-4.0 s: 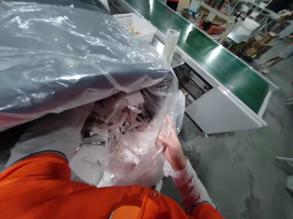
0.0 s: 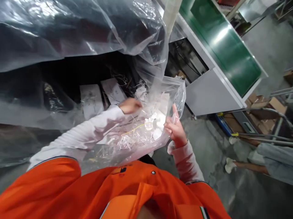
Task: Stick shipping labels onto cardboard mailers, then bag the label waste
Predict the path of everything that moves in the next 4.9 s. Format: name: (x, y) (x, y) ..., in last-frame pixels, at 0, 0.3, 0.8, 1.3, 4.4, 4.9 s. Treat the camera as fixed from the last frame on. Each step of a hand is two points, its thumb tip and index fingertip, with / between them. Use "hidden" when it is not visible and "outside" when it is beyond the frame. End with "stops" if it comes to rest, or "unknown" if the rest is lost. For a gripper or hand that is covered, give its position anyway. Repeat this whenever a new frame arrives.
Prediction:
large clear plastic bag: (119, 97) (139, 102) (137, 101) (123, 95) (114, 86) (116, 88)
bunch of white label paper scraps: (137, 119) (139, 119) (140, 120) (149, 119) (129, 113) (130, 113)
right hand: (165, 124)/(173, 105) (163, 124)/(166, 103) (165, 130)/(169, 109) (167, 129)/(174, 110) (146, 94)/(146, 99) unknown

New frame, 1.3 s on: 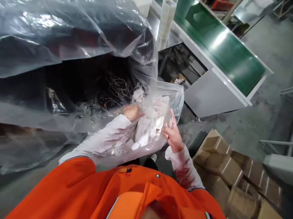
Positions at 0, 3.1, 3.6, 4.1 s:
large clear plastic bag: (117, 97) (111, 91) (113, 93) (115, 95)
bunch of white label paper scraps: (146, 122) (126, 116) (128, 116) (139, 128)
left hand: (144, 112)/(137, 108) (87, 86)/(97, 87) (110, 100)/(107, 94) (136, 130)/(133, 127)
right hand: (162, 129)/(170, 110) (142, 97)/(143, 101) unknown

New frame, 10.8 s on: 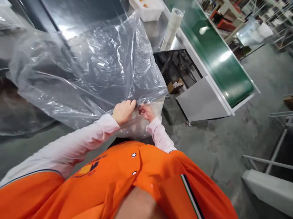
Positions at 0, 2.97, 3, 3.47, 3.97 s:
large clear plastic bag: (101, 79) (116, 81) (116, 81) (114, 88) (121, 82)
left hand: (133, 107)/(133, 104) (119, 98)/(119, 99) (121, 98)/(121, 100) (132, 122)/(141, 115) (132, 99)/(128, 98)
right hand: (138, 102)/(141, 106) (146, 114)/(150, 107) (146, 114)/(150, 107) (144, 113)/(147, 107) (145, 115)/(148, 108)

